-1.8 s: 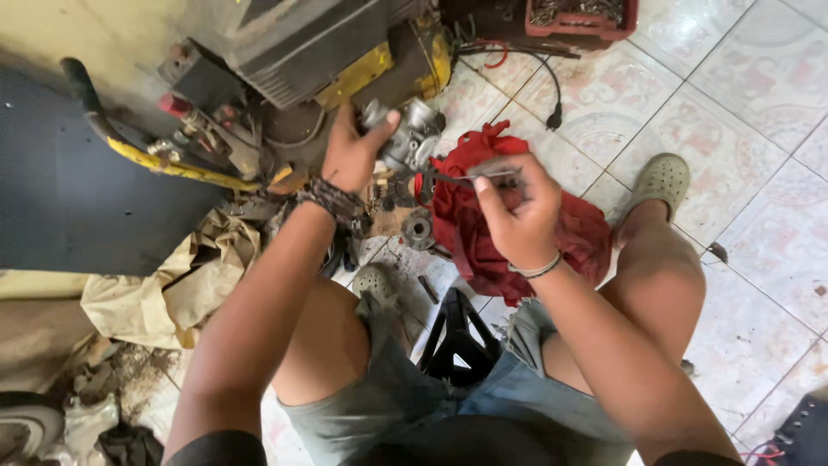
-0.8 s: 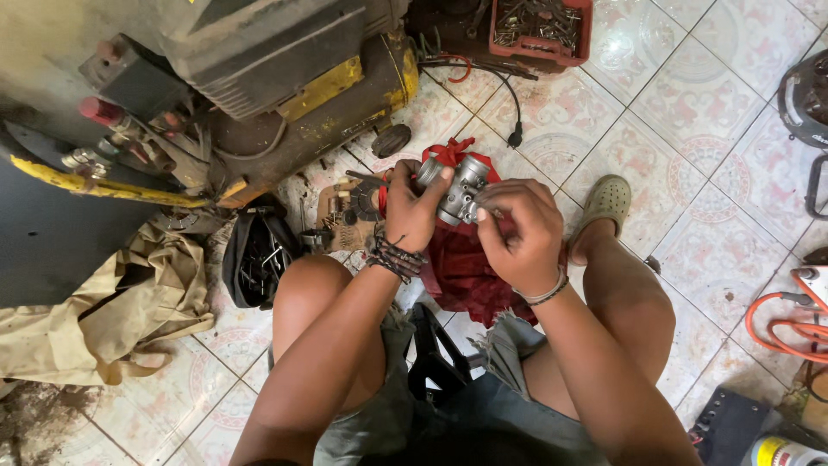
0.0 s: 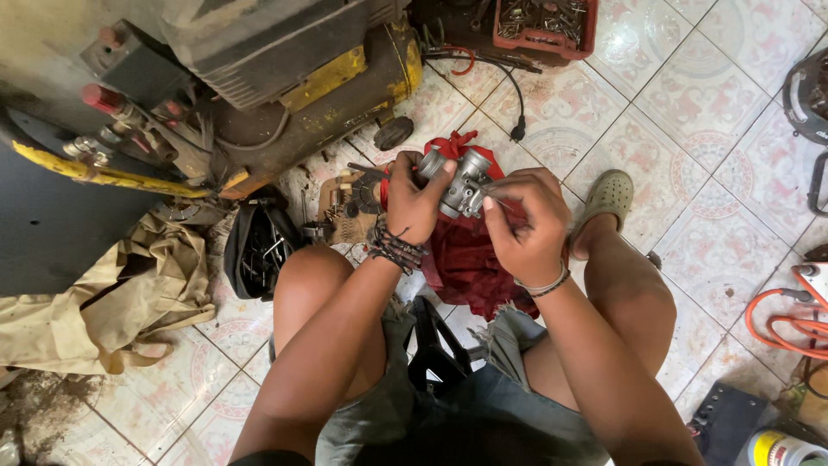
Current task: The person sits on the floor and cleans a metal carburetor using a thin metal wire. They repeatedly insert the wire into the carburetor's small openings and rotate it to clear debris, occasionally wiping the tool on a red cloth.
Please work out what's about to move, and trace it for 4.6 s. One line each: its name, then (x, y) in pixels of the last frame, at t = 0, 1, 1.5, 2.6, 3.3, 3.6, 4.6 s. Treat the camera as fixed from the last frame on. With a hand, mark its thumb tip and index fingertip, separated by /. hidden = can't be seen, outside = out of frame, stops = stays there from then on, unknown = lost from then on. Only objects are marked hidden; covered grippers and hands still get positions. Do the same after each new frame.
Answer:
silver metal carburetor: (461, 183) (458, 183) (456, 184) (425, 177) (425, 167) (422, 166) (447, 179)
thin metal wire: (493, 197) (482, 193) (485, 191) (501, 192) (481, 203) (499, 193) (505, 182)
left hand: (448, 164)/(429, 167) (452, 167)/(429, 168) (450, 164)/(428, 167) (404, 152)/(427, 148) (402, 149)/(434, 147) (402, 149)/(433, 147) (424, 150)/(443, 150)
right hand: (487, 192)/(490, 195) (480, 188)/(479, 190) (479, 187)/(485, 191) (498, 187)/(501, 190) (472, 193)/(479, 196) (494, 190)/(500, 193) (500, 173)/(508, 185)

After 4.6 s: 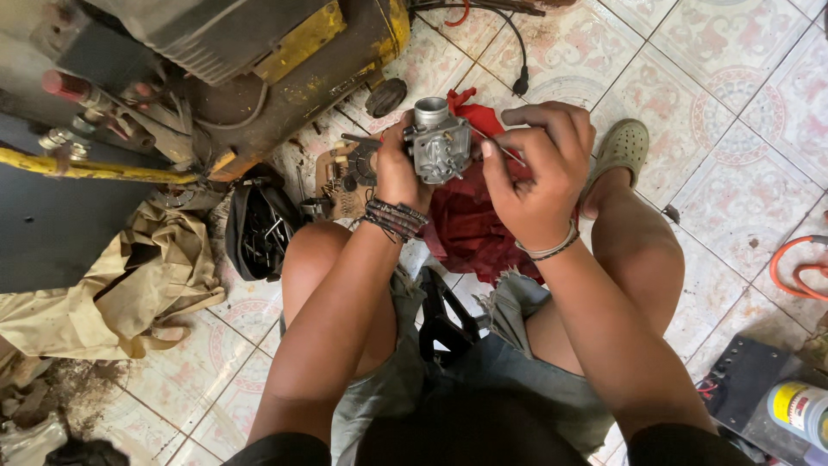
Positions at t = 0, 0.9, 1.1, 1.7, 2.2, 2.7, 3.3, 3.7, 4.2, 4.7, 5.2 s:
silver metal carburetor: (439, 142) (444, 136) (444, 137) (442, 136) (446, 142) (447, 143) (434, 135) (427, 134) (431, 136) (420, 138) (433, 143)
thin metal wire: (494, 142) (486, 150) (490, 148) (486, 160) (489, 165) (487, 167) (500, 147) (500, 162) (492, 160) (512, 156) (505, 175)
left hand: (411, 113)/(433, 111) (406, 115)/(418, 117) (410, 114)/(426, 117) (404, 114)/(420, 116) (410, 119)/(440, 120) (408, 125)/(422, 117) (393, 115)/(414, 105) (388, 115)/(429, 106) (393, 115)/(419, 106) (392, 128)/(437, 117) (402, 121)/(438, 115)
right hand: (487, 133)/(498, 146) (484, 144)/(492, 153) (489, 144)/(495, 154) (481, 153)/(487, 160) (481, 157)/(489, 162) (472, 156)/(489, 171) (503, 143)/(507, 148) (500, 155)/(504, 160) (482, 154)/(496, 163) (515, 152)/(511, 154) (492, 170)/(496, 166)

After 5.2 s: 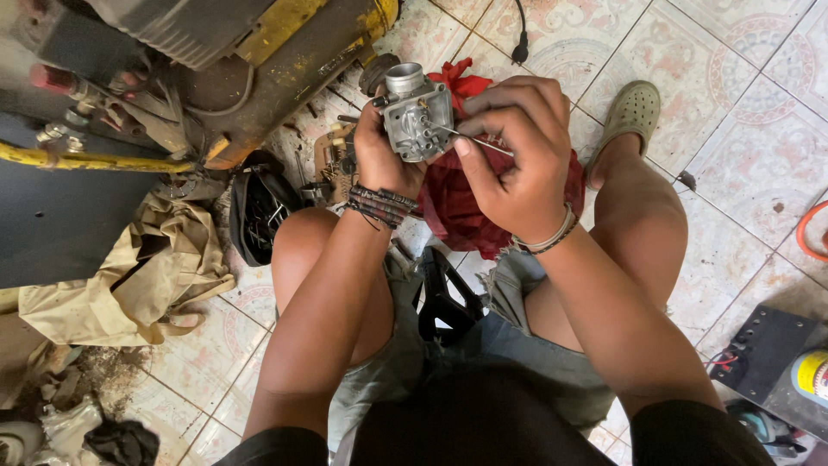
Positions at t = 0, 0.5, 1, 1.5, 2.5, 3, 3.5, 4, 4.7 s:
silver metal carburetor: (417, 116) (419, 114) (400, 108) (380, 135) (375, 199) (336, 126) (355, 128) (385, 129) (392, 124)
thin metal wire: (475, 140) (472, 130) (458, 120) (436, 149) (432, 163) (430, 170) (442, 170) (446, 158) (449, 153)
left hand: (383, 95)/(420, 87) (377, 91)/(405, 78) (363, 111)/(334, 105) (344, 132)/(344, 99) (328, 218)/(341, 152) (290, 107)/(341, 89) (318, 108)/(369, 98) (350, 100)/(386, 93) (359, 95)/(371, 88)
right hand: (459, 134)/(467, 132) (452, 120)/(470, 132) (457, 122)/(462, 123) (438, 157)/(444, 156) (438, 216)/(441, 213) (434, 182)/(436, 168) (437, 169)/(439, 163) (441, 153)/(442, 152) (450, 155)/(461, 156)

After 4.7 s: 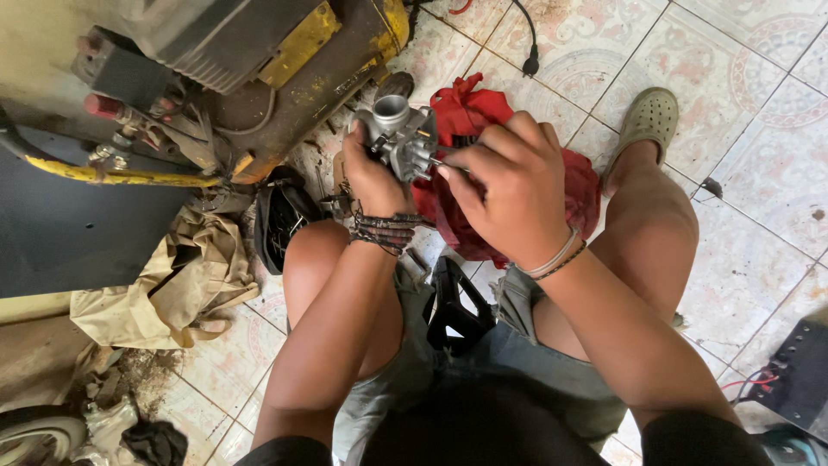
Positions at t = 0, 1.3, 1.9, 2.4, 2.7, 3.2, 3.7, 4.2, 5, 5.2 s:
silver metal carburetor: (399, 138) (405, 144) (384, 138) (367, 139) (381, 140) (387, 139) (376, 133) (390, 132) (376, 131) (371, 129)
thin metal wire: (442, 163) (451, 160) (435, 171) (449, 169) (429, 164) (429, 157) (443, 150) (439, 145) (429, 155) (430, 153)
left hand: (366, 112)/(379, 105) (366, 135)/(357, 115) (342, 120)/(337, 106) (338, 121)/(380, 114) (354, 125)/(403, 117) (345, 124)/(368, 114) (331, 131)/(335, 121) (342, 132)/(330, 121) (328, 127)/(348, 103) (320, 131)/(329, 109)
right hand: (443, 165)/(454, 165) (447, 168)/(455, 158) (442, 176)/(442, 182) (440, 167)/(440, 164) (430, 166)/(438, 162) (429, 154)/(449, 160) (441, 147)/(454, 156) (442, 149)/(451, 156) (436, 155)/(452, 159) (439, 154)/(466, 163)

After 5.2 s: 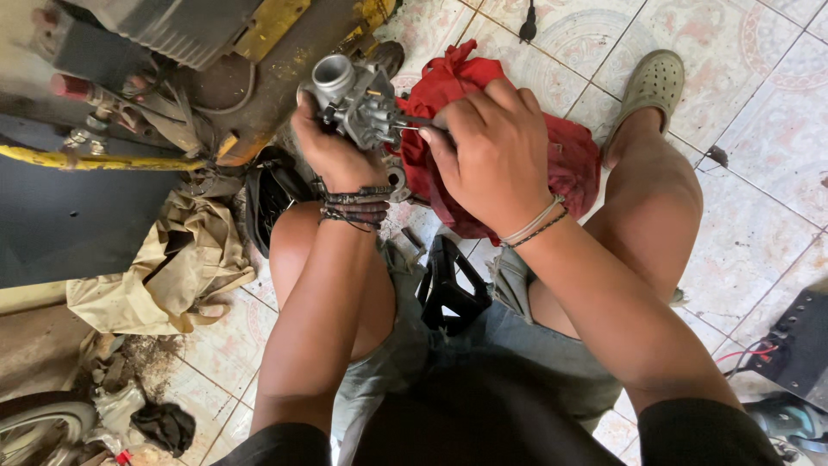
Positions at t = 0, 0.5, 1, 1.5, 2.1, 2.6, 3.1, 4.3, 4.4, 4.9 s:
silver metal carburetor: (356, 104) (366, 99) (382, 91) (353, 83) (368, 83) (367, 87) (381, 74) (388, 86) (386, 88) (397, 89)
thin metal wire: (414, 127) (419, 122) (435, 117) (454, 109) (435, 125) (430, 151) (438, 122) (446, 125) (439, 127) (438, 119)
left hand: (300, 107)/(310, 83) (318, 96)/(306, 104) (335, 84)/(339, 81) (302, 79)/(331, 76) (322, 83)/(358, 69) (335, 89)/(368, 71) (334, 76)/(376, 73) (371, 87)/(344, 101) (372, 87)/(345, 98) (380, 90)/(354, 98)
right hand: (423, 127)/(453, 136) (425, 125)/(451, 130) (446, 122)/(456, 130) (463, 121)/(457, 118) (429, 125)/(436, 124) (416, 146)/(428, 152) (435, 122)/(441, 126) (435, 115)/(448, 124) (433, 119)/(445, 130) (435, 114)/(446, 121)

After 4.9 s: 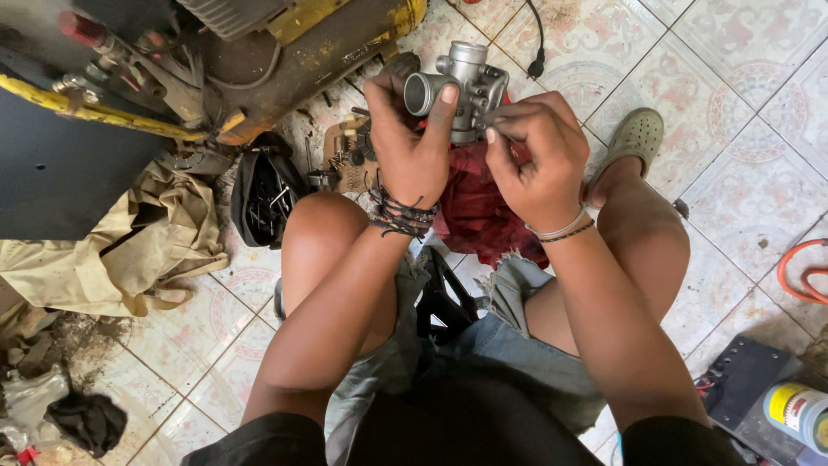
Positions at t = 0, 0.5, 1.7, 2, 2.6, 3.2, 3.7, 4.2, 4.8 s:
silver metal carburetor: (462, 93) (465, 92) (460, 97) (466, 102) (460, 105) (462, 114) (464, 118) (463, 120) (461, 126)
thin metal wire: (495, 128) (491, 126) (492, 129) (498, 126) (493, 131) (546, 111) (537, 123) (537, 121) (527, 119)
left hand: (447, 91)/(415, 94) (448, 86)/(416, 96) (439, 82)/(413, 88) (447, 89)/(419, 92) (436, 88)/(413, 92) stops
right hand: (494, 122)/(502, 131) (496, 120)/(502, 130) (487, 123)/(495, 132) (496, 120)/(504, 128) (485, 128)/(493, 132) (539, 105)/(547, 109) (527, 110)/(533, 124) (530, 106)/(535, 121) (541, 111)/(549, 123)

